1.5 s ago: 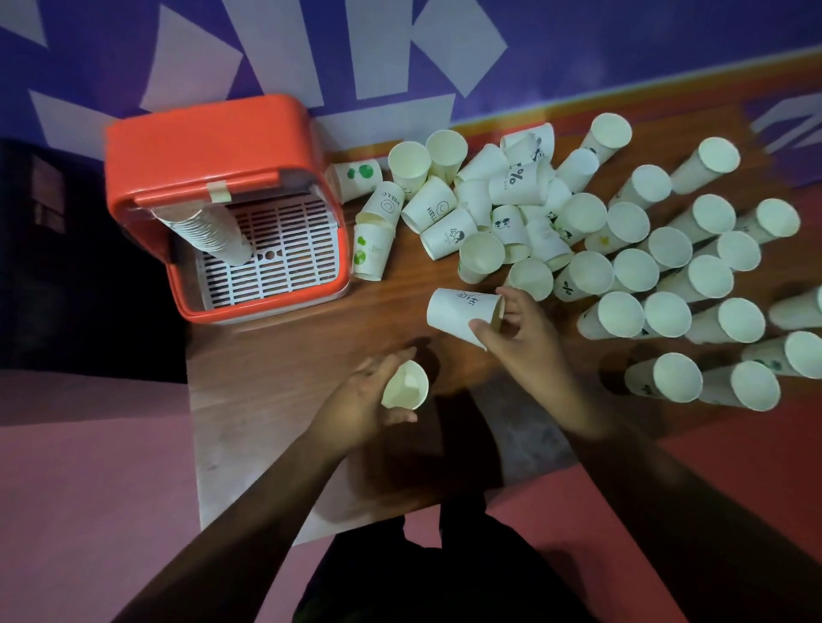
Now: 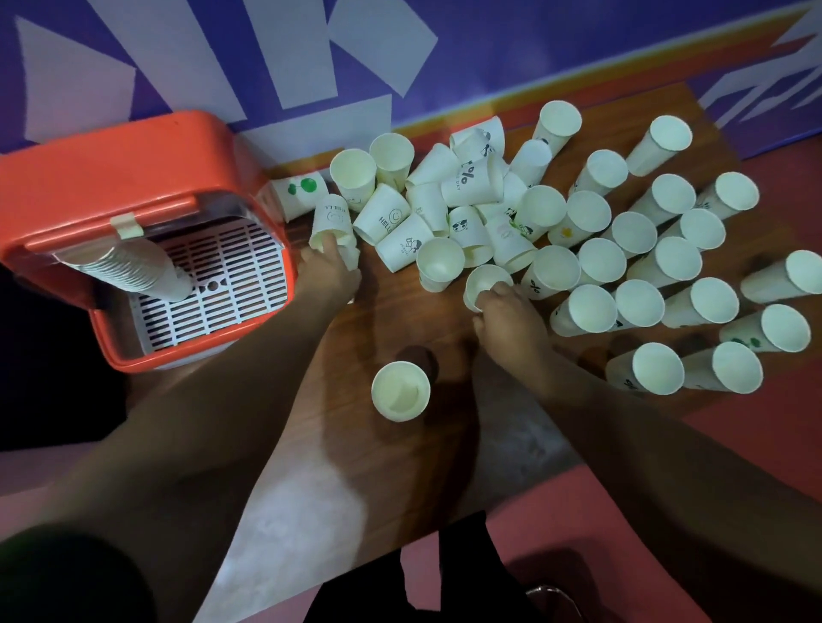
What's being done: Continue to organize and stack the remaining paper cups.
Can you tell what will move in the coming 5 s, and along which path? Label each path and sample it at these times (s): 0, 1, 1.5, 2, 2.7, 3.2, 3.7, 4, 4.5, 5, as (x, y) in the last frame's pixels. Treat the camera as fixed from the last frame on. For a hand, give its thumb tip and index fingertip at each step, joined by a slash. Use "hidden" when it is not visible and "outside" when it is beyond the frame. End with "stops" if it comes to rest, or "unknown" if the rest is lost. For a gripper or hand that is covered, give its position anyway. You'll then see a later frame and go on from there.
white paper cup with green globe logo (base of a stack): (401, 393) (401, 393) (401, 393) (401, 393) (401, 393) (401, 393) (401, 393) (395, 416) (420, 433) (534, 427)
white paper cup with green leaf print: (345, 261) (299, 381) (413, 406) hidden hidden hidden hidden hidden hidden hidden
white paper cup: (487, 288) (399, 403) hidden hidden hidden hidden hidden hidden hidden hidden
white paper cup: (439, 263) (439, 263) (439, 263) (439, 263) (451, 250) (341, 315) (347, 396) (396, 412) hidden hidden
white paper cup: (584, 311) (584, 311) (584, 311) (582, 308) (558, 313) (439, 370) (403, 411) hidden hidden hidden
left hand: (356, 270)/(323, 244) (329, 387)/(293, 327) (411, 431)/(406, 357) (448, 328)/(419, 288) (458, 270)/(446, 269) (344, 335)/(337, 336) (370, 424)/(330, 354) (417, 452)/(396, 384) (435, 436)/(403, 381) (614, 381)/(573, 376)
right hand: (485, 316)/(488, 313) (395, 441)/(387, 364) (523, 384)/(546, 339) (577, 330)/(598, 314) (579, 333)/(582, 333) (430, 397)/(449, 367) (400, 461)/(419, 365) (459, 450)/(480, 392) (449, 445)/(441, 427) (618, 438)/(619, 417)

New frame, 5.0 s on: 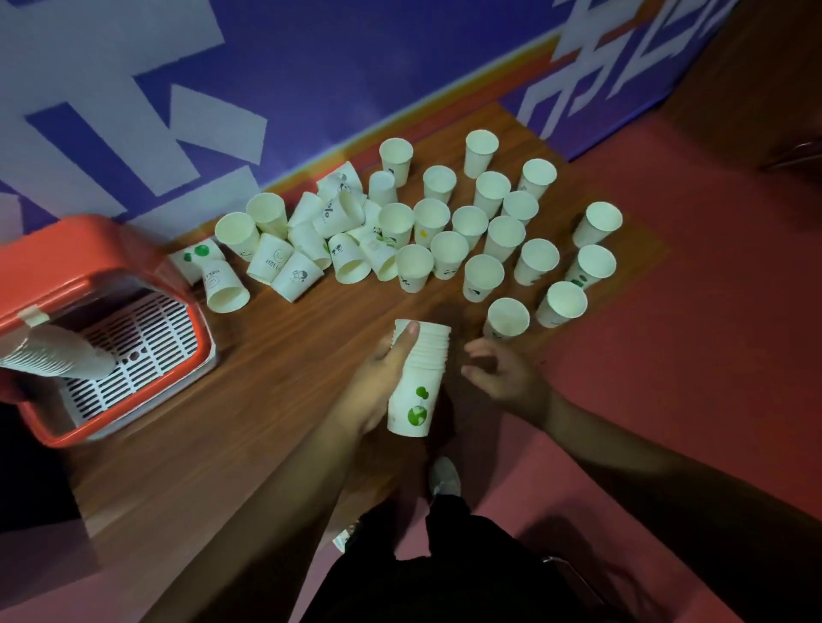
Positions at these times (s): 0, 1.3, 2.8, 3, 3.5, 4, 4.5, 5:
white paper cup with green globe logo (base of a stack): (416, 385) (486, 346) (418, 344) (423, 339) (453, 312) (458, 318) (478, 307) (506, 305)
white paper cup: (537, 261) (537, 261) (537, 261) (537, 261) (537, 261) (523, 259) (506, 269) hidden
left hand: (421, 321)/(421, 333) (534, 312)/(508, 312) (452, 313)/(437, 307) (456, 322)/(444, 306) (490, 280)/(470, 274) (496, 290)/(483, 264) (516, 289)/(497, 272) (542, 282)/(520, 269)
right hand: (464, 369)/(466, 355) (573, 311)/(575, 298) (494, 282)/(492, 282) (502, 254)/(500, 255) (521, 249)/(519, 242) (543, 256)/(543, 258) (529, 264)/(522, 262) (599, 281)/(599, 281)

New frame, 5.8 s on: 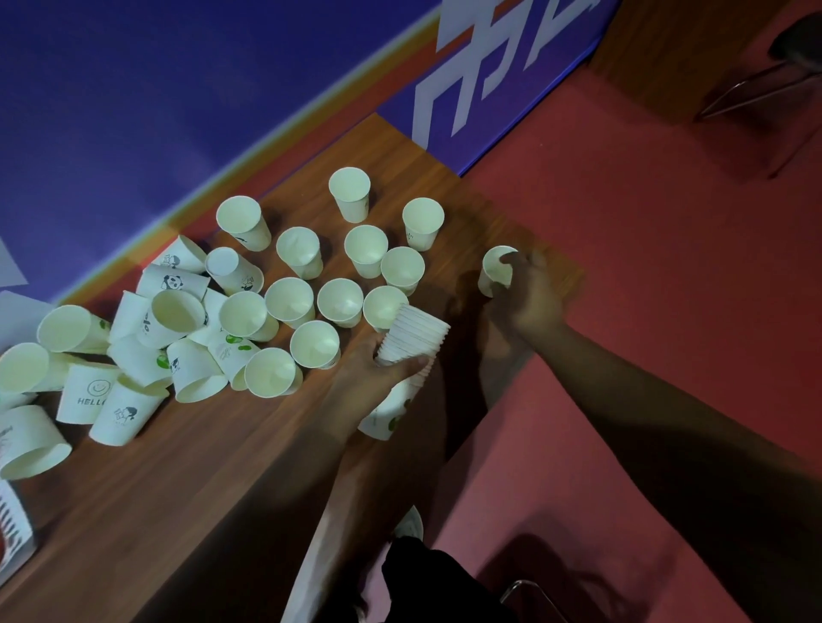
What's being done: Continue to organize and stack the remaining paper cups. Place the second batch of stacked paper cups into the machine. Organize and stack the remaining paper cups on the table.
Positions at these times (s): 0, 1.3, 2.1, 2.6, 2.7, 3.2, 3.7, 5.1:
white paper cup with green globe logo (base of a stack): (401, 376) outside outside outside outside outside outside outside
white paper cup with black cartoon (base of a stack): (127, 411) (127, 411) (127, 411) (127, 411) (127, 411) (127, 411) (127, 411) (95, 519)
white paper cup with two black figures: (195, 370) (195, 370) (195, 370) (195, 370) (195, 370) (195, 370) (195, 370) (167, 416)
left hand: (428, 357)/(408, 340) outside/(33, 613) outside outside outside outside outside (126, 537)/(85, 517)
right hand: (496, 284)/(502, 263) outside outside outside outside outside (28, 514)/(45, 481) (141, 445)/(155, 402)

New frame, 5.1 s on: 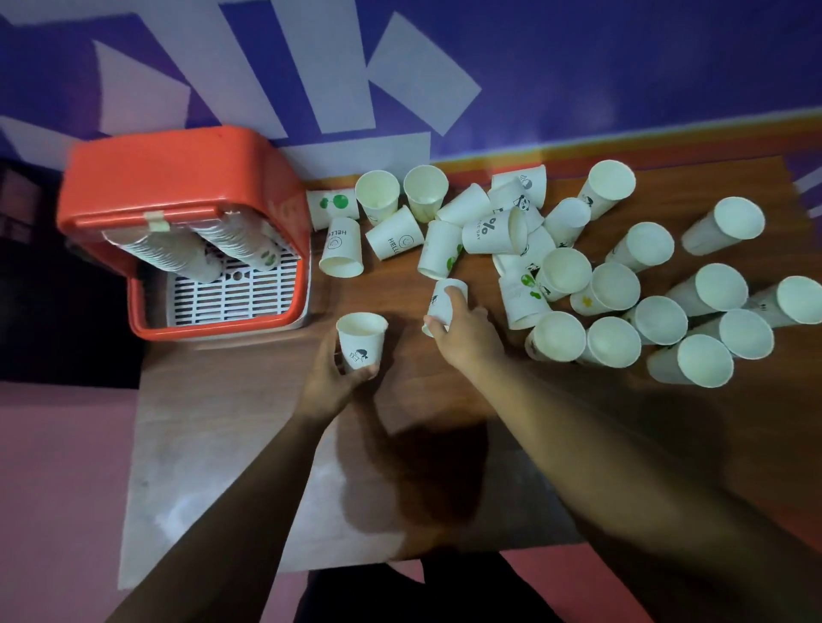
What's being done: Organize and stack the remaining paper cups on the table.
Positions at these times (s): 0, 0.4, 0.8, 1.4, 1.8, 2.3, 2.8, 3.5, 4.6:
white paper cup with black cartoon (base of a stack): (361, 342) (361, 364) (433, 378) (449, 364) (489, 372) (489, 364) (538, 377) (571, 371) (562, 362)
white paper cup with two black figures: (444, 306) (422, 330) (459, 355) hidden hidden hidden hidden hidden hidden
white paper cup with percent sign: (556, 338) (556, 338) (556, 338) (539, 342) (517, 355) hidden hidden hidden hidden
white paper cup with small black print: (610, 343) (610, 343) (610, 343) (610, 343) (610, 343) (606, 345) (587, 353) hidden hidden
white paper cup: (692, 361) (692, 361) (692, 361) (692, 361) (692, 361) (692, 361) (692, 361) (671, 376) hidden
left hand: (374, 373)/(354, 335) (368, 399)/(350, 349) (436, 410)/(436, 346) (454, 402)/(438, 355) (486, 412)/(487, 352) (498, 398)/(482, 353) (532, 411)/(535, 358) (579, 402)/(564, 357) (570, 385)/(557, 354)
right hand: (430, 317)/(450, 290) (428, 325)/(440, 327) (442, 363)/(453, 320) (552, 364)/(555, 361) (542, 378)/(530, 366) (616, 372)/(608, 365) (612, 362)/(608, 354) (712, 393)/(703, 396) (661, 349)/(656, 350)

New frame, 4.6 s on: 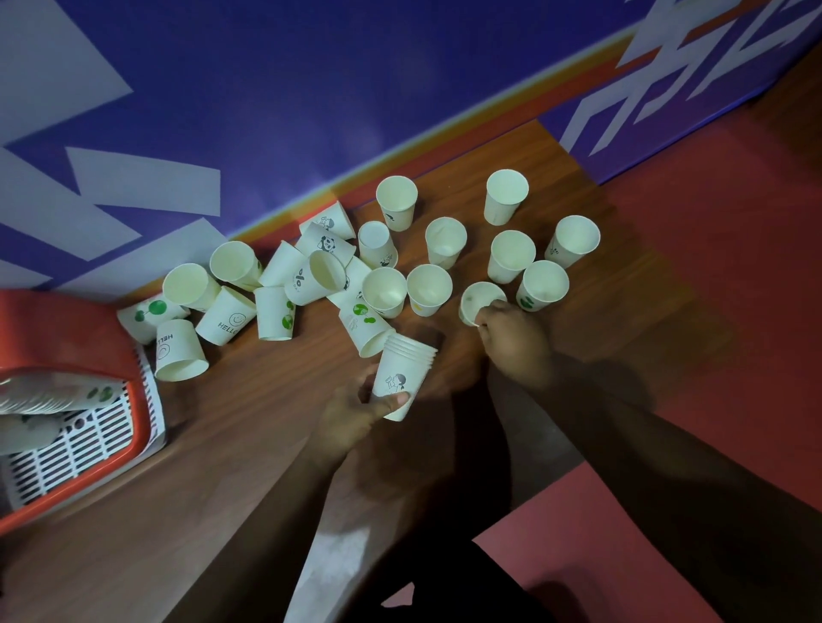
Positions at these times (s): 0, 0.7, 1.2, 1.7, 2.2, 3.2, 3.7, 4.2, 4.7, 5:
white paper cup with black cartoon (base of a stack): (401, 375) (432, 359) (441, 362) (446, 350) (413, 356) (379, 434) (396, 396) (455, 353) (508, 322) (504, 323)
white paper cup with green dots: (542, 285) (542, 285) (535, 301) (465, 329) hidden hidden hidden hidden hidden hidden
white paper cup with yellow star: (429, 289) (429, 289) (429, 289) (429, 289) (429, 289) (429, 289) (427, 289) (488, 288) (531, 289) hidden
left hand: (408, 395)/(397, 368) (438, 382)/(427, 358) (446, 385)/(429, 363) (443, 385)/(434, 351) (413, 387)/(396, 359) (383, 478)/(357, 438) (409, 431)/(386, 420) (476, 388)/(436, 375) (513, 362)/(489, 334) (513, 356)/(486, 341)
right hand: (484, 324)/(483, 325) (500, 310)/(499, 299) (552, 308)/(553, 304) (480, 341)/(475, 338) (506, 288)/(506, 278) (441, 406)/(434, 402) (446, 308)/(441, 300) (516, 282)/(510, 284) (561, 293)/(551, 297) (593, 258)/(591, 241)

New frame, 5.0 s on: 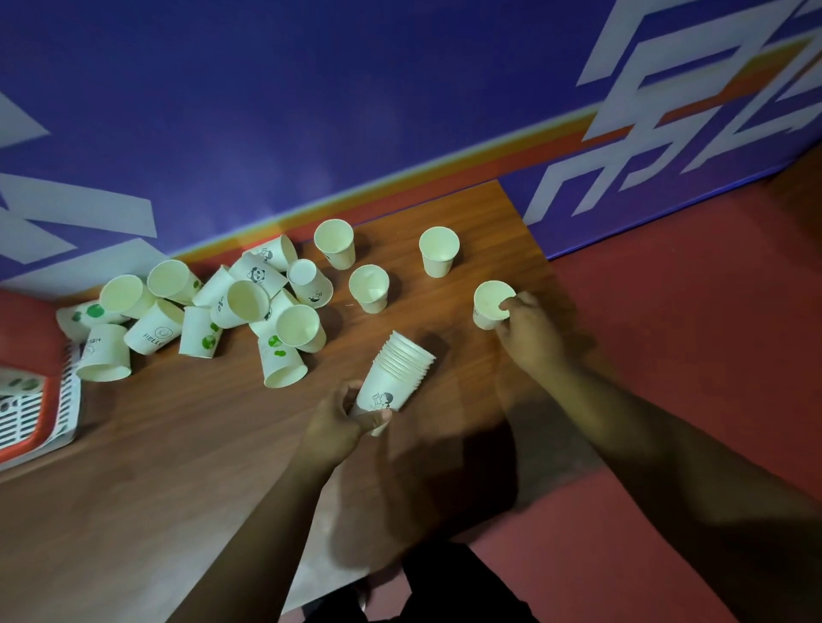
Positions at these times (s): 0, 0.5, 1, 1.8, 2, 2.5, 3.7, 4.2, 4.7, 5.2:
white paper cup with black cartoon (base of a stack): (392, 379) (383, 381) (339, 381) (318, 384) (323, 373) (341, 349) (244, 406) (183, 411) (111, 442) outside
white paper cup: (492, 304) (417, 327) hidden hidden hidden hidden hidden hidden hidden hidden
white paper cup with blue logo: (369, 288) (369, 288) (369, 287) (365, 281) (354, 316) hidden hidden hidden hidden hidden
white paper cup: (438, 251) (438, 251) (438, 251) (438, 251) (438, 251) (438, 249) (264, 370) hidden hidden hidden
white paper cup with dark logo: (301, 328) (301, 328) (301, 328) (301, 328) (301, 328) (301, 328) (301, 328) (312, 322) (140, 395) hidden
left hand: (390, 414)/(373, 394) (383, 417)/(367, 388) (344, 417)/(327, 392) (321, 420)/(304, 400) (325, 412)/(310, 384) (340, 391)/(329, 365) (250, 455)/(238, 419) (168, 454)/(181, 426) (116, 492)/(117, 445) outside
right hand: (501, 326)/(505, 309) (437, 319)/(431, 315) (381, 298)/(376, 280) (370, 292)/(374, 290) (363, 302)/(356, 286) (443, 264)/(448, 246) (260, 373)/(281, 382) (318, 338)/(315, 333) (133, 408)/(135, 407) outside

